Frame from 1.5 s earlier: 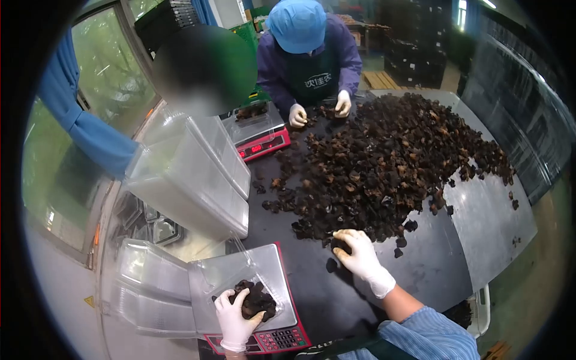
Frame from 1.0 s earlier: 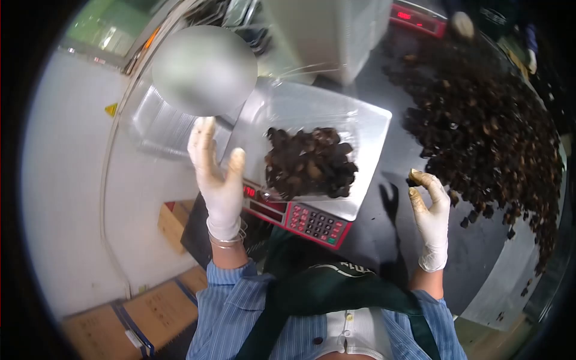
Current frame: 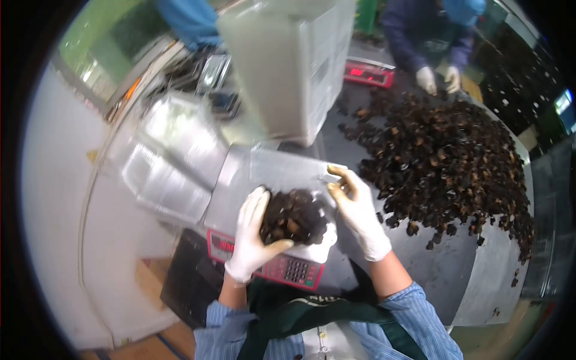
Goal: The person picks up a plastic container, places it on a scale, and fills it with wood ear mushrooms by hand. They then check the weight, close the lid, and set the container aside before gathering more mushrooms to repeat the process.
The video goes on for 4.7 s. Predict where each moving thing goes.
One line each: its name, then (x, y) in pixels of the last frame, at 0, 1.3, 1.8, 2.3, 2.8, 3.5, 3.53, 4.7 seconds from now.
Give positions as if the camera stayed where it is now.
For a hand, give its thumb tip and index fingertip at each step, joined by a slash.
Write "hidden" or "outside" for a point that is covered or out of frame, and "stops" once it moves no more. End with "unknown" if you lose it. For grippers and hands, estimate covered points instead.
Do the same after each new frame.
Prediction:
clear plastic clamshell container: (292, 205) (294, 224) (323, 216) (319, 268) (156, 69) hidden hidden hidden
left hand: (287, 243)/(265, 195) (260, 251)/(253, 247) (286, 248)/(276, 231) (286, 278)/(288, 246) (117, 131)/(116, 124) (110, 152)/(103, 148) (109, 155)/(103, 150) (400, 188)/(391, 166)
right hand: (328, 189)/(330, 171) (336, 240)/(335, 228) (366, 232)/(370, 221) (349, 262)/(353, 257) (345, 256)/(347, 237) (355, 258)/(354, 254) (355, 258)/(354, 254) (456, 235)/(461, 231)

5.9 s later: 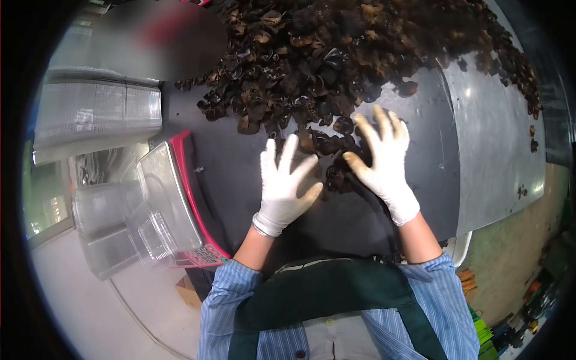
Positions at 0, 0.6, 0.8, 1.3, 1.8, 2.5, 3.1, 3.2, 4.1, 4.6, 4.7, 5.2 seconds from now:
handful of wood ear mushrooms: (335, 157) (335, 157) (311, 203) (311, 208) (333, 208) (333, 208) (333, 208) (333, 208) (311, 221) (325, 223) stops
left hand: (312, 187)/(311, 161) (316, 235)/(300, 197) (306, 221)/(296, 192) (291, 189)/(301, 190) (301, 224)/(295, 217) (351, 258)/(361, 240) (293, 183)/(296, 170) (297, 150)/(296, 131) (291, 206)/(296, 198) (285, 183)/(287, 173) (291, 184)/(294, 171) (302, 184)/(303, 175)
right hand: (350, 163)/(355, 130) (371, 176)/(374, 150) (338, 216)/(333, 192) (333, 212)/(326, 200) (353, 196)/(348, 187) (421, 206)/(421, 194) (366, 150)/(372, 130) (381, 106)/(393, 84) (331, 219)/(323, 201) (344, 116)/(345, 103) (364, 120)/(366, 114) (314, 142)/(317, 118)

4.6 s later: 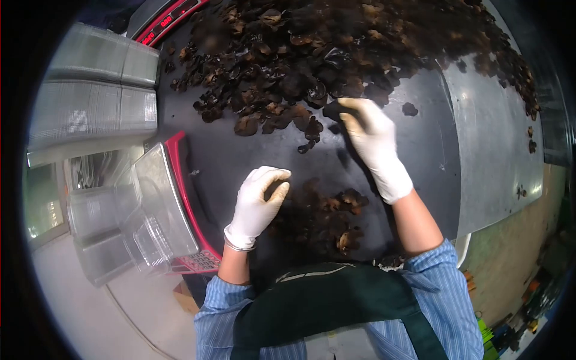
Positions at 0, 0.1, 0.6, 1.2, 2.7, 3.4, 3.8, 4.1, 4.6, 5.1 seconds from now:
handful of wood ear mushrooms: (320, 220) (320, 220) (320, 220) (320, 220) (308, 217) (311, 228) (279, 229) (154, 268) (145, 240) (149, 237)
left hand: (284, 186)/(287, 175) (290, 187)/(293, 173) (302, 187)/(303, 177) (372, 213)/(380, 195) (274, 178)/(275, 157) (317, 252)/(306, 214) (260, 221)/(258, 217) (126, 261)/(127, 252) (124, 240)/(123, 230) (125, 230)/(124, 222)
right hand: (344, 117)/(345, 103) (365, 121)/(367, 115) (313, 143)/(317, 119) (456, 268)/(449, 253) (342, 252)/(340, 201) (323, 251)/(314, 216) (269, 236)/(261, 221) (157, 276)/(131, 262) (156, 261)/(132, 238) (280, 189)/(285, 159)

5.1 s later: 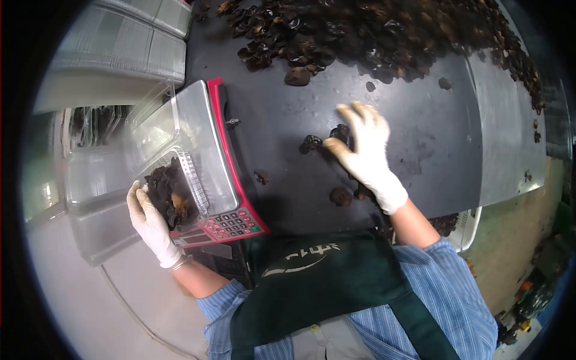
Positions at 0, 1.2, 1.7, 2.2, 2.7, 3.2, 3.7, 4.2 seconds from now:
handful of wood ear mushrooms: (169, 193) (169, 193) (169, 193) (169, 193) (169, 193) (176, 184) (188, 182) (191, 182)
small handful of wood ear mushrooms: (340, 153) (347, 155) (162, 240) (154, 193) hidden hidden hidden hidden
left hand: (136, 189)/(135, 182) (307, 176)/(315, 168) (160, 223)/(160, 190) (119, 210)/(120, 191) (104, 235)/(97, 220) (200, 201)/(159, 167) (197, 195)/(153, 166) (201, 191)/(161, 166)
right hand: (331, 142)/(341, 110) (332, 170)/(330, 153) (163, 249)/(130, 218) (174, 201)/(151, 171) (366, 158)/(376, 128) (391, 136)/(390, 116) (180, 148)/(177, 138) (194, 156)/(181, 153)

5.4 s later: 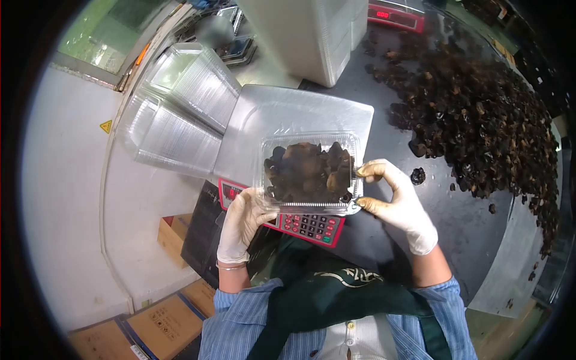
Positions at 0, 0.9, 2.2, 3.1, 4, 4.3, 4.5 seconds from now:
clear plastic clamshell container: (311, 173) (313, 164) (312, 170) (154, 14) hidden hidden hidden
clear plastic clamshell container: hidden hidden hidden hidden hidden (212, 99) (192, 119)
handful of wood ear mushrooms: (309, 173) (313, 175) (310, 171) (157, 7) hidden hidden hidden
left hand: (241, 192)/(261, 185) (217, 192)/(215, 178) (269, 205)/(261, 187) (123, 62)/(124, 58) unknown
right hand: (361, 198)/(363, 170) (430, 155)/(438, 132) (377, 203)/(378, 189) (402, 191)/(395, 184) unknown

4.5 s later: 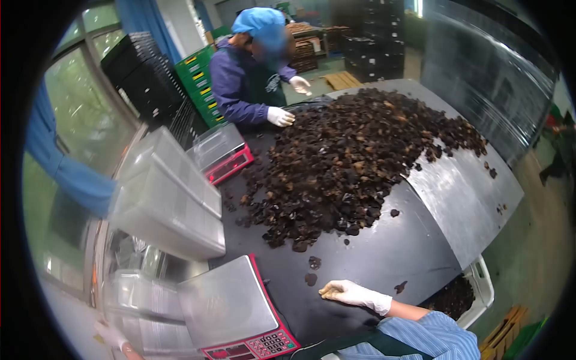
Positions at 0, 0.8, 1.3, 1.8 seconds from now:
clear plastic clamshell container: (162, 319) (227, 311) stops
wood ear mushroom piece: (311, 279) (312, 264) (297, 261) (226, 327)
left hand: (100, 319)/(94, 320) (213, 338)/(196, 325) (219, 338)/(203, 329) (215, 339)/(201, 328)
right hand: (325, 296)/(319, 293) (313, 274)/(306, 264) (294, 268)/(287, 262) (252, 242)/(247, 230)

